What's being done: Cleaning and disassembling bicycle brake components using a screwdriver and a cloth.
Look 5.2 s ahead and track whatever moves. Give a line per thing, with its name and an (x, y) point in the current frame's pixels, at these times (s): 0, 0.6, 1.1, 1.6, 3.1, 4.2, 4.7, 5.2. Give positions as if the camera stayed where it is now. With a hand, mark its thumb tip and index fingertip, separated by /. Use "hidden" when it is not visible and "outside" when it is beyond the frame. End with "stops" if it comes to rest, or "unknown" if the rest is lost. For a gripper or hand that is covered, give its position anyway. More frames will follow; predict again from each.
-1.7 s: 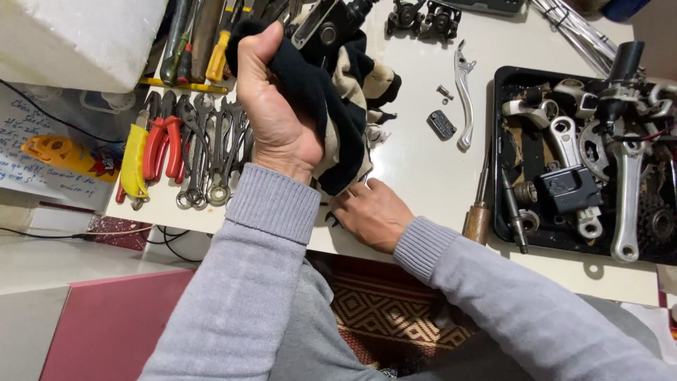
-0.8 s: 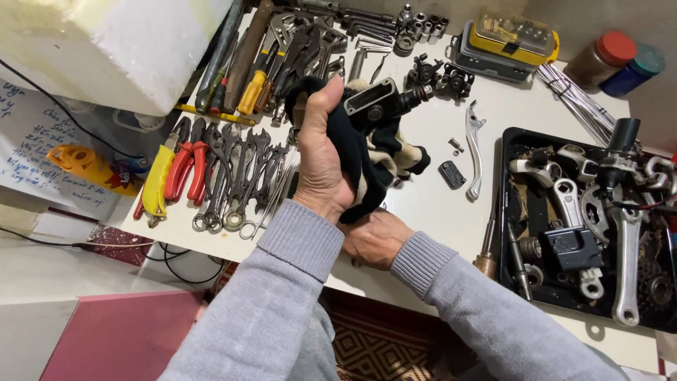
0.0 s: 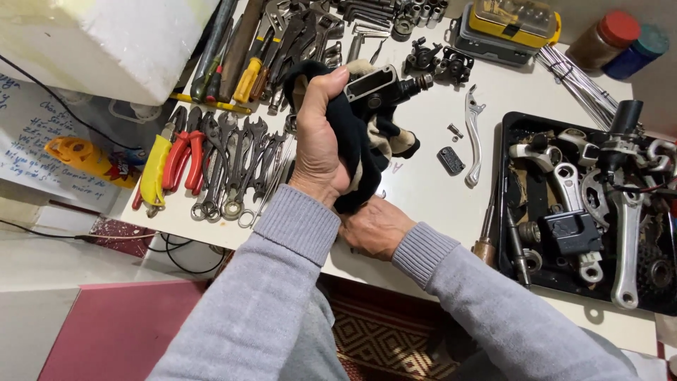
black and cream cloth: (362, 140) (364, 141) (386, 154) (395, 158) (393, 128) (412, 167) (420, 179) (431, 178)
black brake master cylinder: (378, 89) (373, 86) (406, 104) (423, 111) (438, 141) (446, 150) (452, 155) (472, 163)
small black open-end wrench: hidden hidden (484, 166) (485, 171) (490, 203) (494, 203) (491, 206) hidden
metal banjo bolt: (424, 81) (423, 74) (459, 103) (474, 110) (474, 146) (490, 152) (491, 155) (508, 162)
left hand: (339, 75)/(371, 68) (328, 72)/(367, 69) (365, 86)/(395, 88) (387, 94)/(412, 100) (424, 130)/(434, 103) (430, 116)/(440, 130) (445, 115)/(433, 139) (475, 119)/(453, 137)
right hand: (338, 221)/(346, 223) (365, 244)/(359, 236) (489, 165)/(471, 151) (492, 166)/(476, 148) (492, 175)/(475, 146) (506, 164)/(489, 144) (503, 161)/(486, 147) (529, 143)/(496, 181)

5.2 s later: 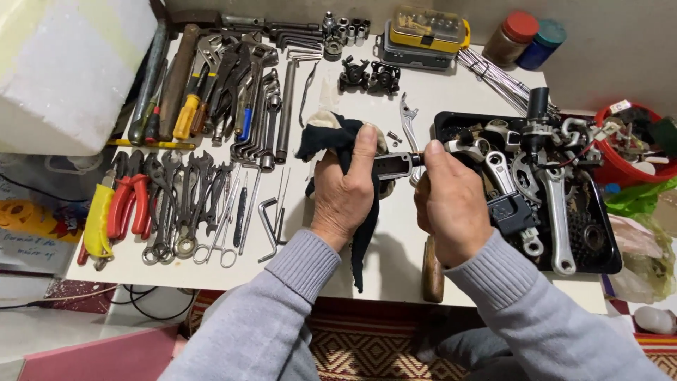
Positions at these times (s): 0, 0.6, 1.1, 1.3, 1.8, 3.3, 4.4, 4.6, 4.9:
black and cream cloth: (360, 185) (372, 213) (366, 192) (366, 187) (333, 127) (356, 193) stops
black brake master cylinder: (392, 166) (387, 162) (384, 146) (386, 148) (401, 157) (380, 160) (380, 161) stops
small black open-end wrench: hidden hidden (447, 183) (439, 180) (434, 178) (462, 166) stops
metal banjo bolt: (422, 160) (429, 157) (423, 143) (425, 146) (426, 155) (424, 167) stops
left hand: (381, 128)/(375, 145) (364, 119)/(378, 136) (366, 124)/(370, 135) (367, 122)/(374, 152) (412, 137)/(386, 137) (357, 120)/(349, 169) (357, 119)/(365, 163) (361, 122)/(368, 168) (363, 123)/(371, 166)
right hand: (438, 140)/(419, 178) (447, 143)/(417, 141) (459, 144)/(424, 143) (450, 137)/(420, 180) (445, 131)/(430, 194) (432, 167)/(430, 179) (423, 185)/(420, 155) (428, 166)/(418, 180) (430, 166)/(421, 186)

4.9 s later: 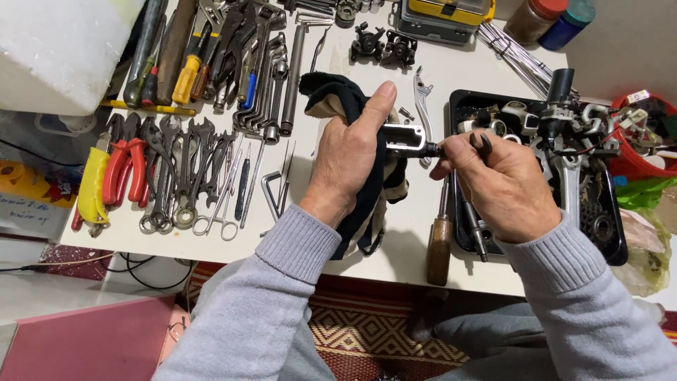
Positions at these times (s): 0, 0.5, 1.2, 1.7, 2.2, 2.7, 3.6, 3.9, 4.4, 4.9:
small black open-end wrench: (482, 151) (479, 155) (480, 161) (481, 165) (477, 170) (474, 166) (484, 164) (481, 162) (482, 159) (488, 155)
metal banjo bolt: (442, 150) (439, 154) (436, 165) (439, 157) stops
left hand: (385, 91)/(388, 141) (387, 94)/(391, 141) (382, 102)/(387, 142) (389, 104)/(384, 148) stops
right hand: (451, 146)/(438, 167) (446, 151)/(436, 171) (434, 169)/(442, 163) (446, 156)/(441, 166) (438, 169)/(434, 158) (439, 166)/(431, 171) (439, 173)/(442, 157) (452, 151)/(442, 177) stops

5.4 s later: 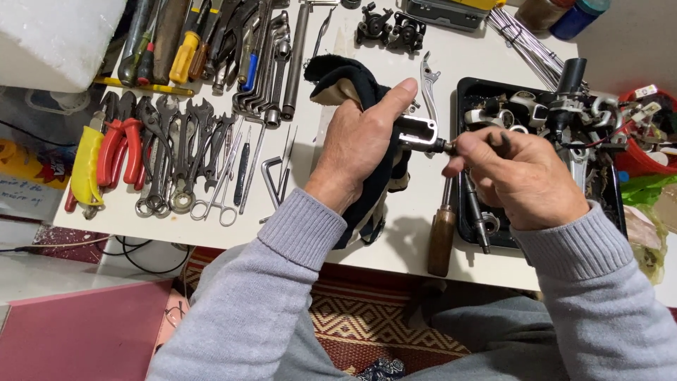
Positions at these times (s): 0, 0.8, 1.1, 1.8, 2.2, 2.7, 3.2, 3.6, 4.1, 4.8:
right hand: (467, 142)/(457, 150) (466, 141)/(457, 155) (456, 158)/(454, 141) (468, 140)/(458, 149) (455, 161)/(457, 148) (456, 158)/(452, 144) (465, 144)/(455, 157) (460, 148)/(453, 159) (459, 149)/(448, 166) (464, 147)/(453, 170)

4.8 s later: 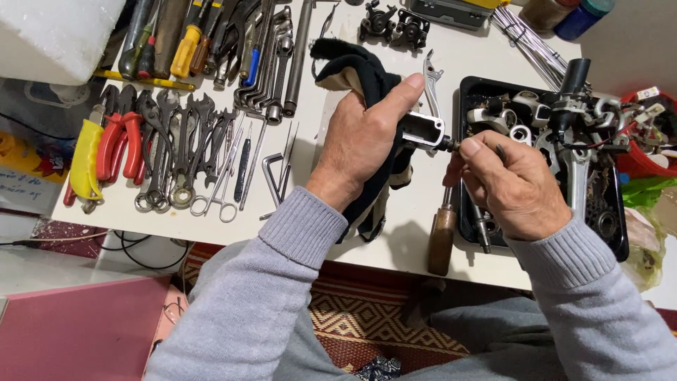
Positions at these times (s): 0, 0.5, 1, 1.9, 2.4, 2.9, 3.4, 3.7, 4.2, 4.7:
black and cream cloth: (385, 153) (382, 152) (378, 89) (383, 164) (385, 160) (385, 158) (386, 158) (390, 148) (382, 156) (383, 155)
small black open-end wrench: (497, 156) (483, 168) (467, 166) (529, 150) (507, 159) (506, 158) (504, 160) (500, 156) (493, 166) (494, 165)
metal banjo bolt: (456, 145) (457, 138) (461, 135) (471, 143) (459, 150) (457, 148) (455, 149) (457, 148) (458, 148) (454, 153)
left hand: (413, 86)/(401, 127) (405, 81)/(400, 122) (426, 89)/(421, 104) (405, 88)/(411, 115) (411, 93)/(404, 129) (412, 94)/(401, 130) (413, 94)/(403, 131) (419, 93)/(402, 135) stops
right hand: (469, 146)/(457, 169) (507, 121)/(448, 132) (485, 131)/(466, 141) (495, 146)/(492, 141) (468, 159)/(460, 163) (472, 142)/(458, 166) (467, 153)/(458, 165) (468, 149)/(453, 169) (450, 168)/(454, 140) (456, 161)/(450, 158)

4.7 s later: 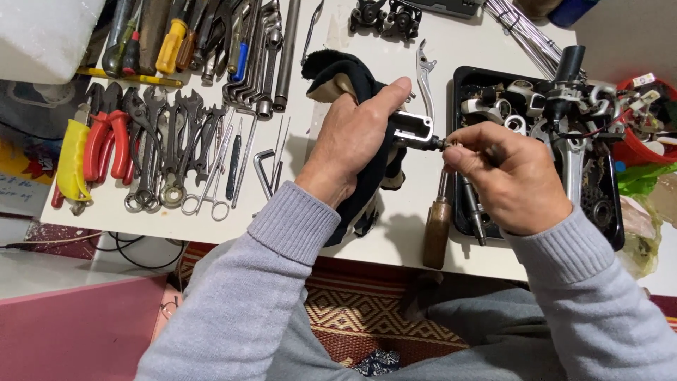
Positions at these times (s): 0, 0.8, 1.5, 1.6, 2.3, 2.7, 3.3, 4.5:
small black open-end wrench: (491, 157) (491, 153) (494, 151) (494, 152) (499, 149) (500, 147) (504, 145) (509, 145)
right hand: (452, 153)/(447, 150) (451, 152)/(447, 154) (458, 138)/(446, 163) (453, 150)/(446, 154) (449, 158)/(449, 145) (460, 142)/(452, 143) (461, 142)/(452, 153) (452, 162)/(457, 143)

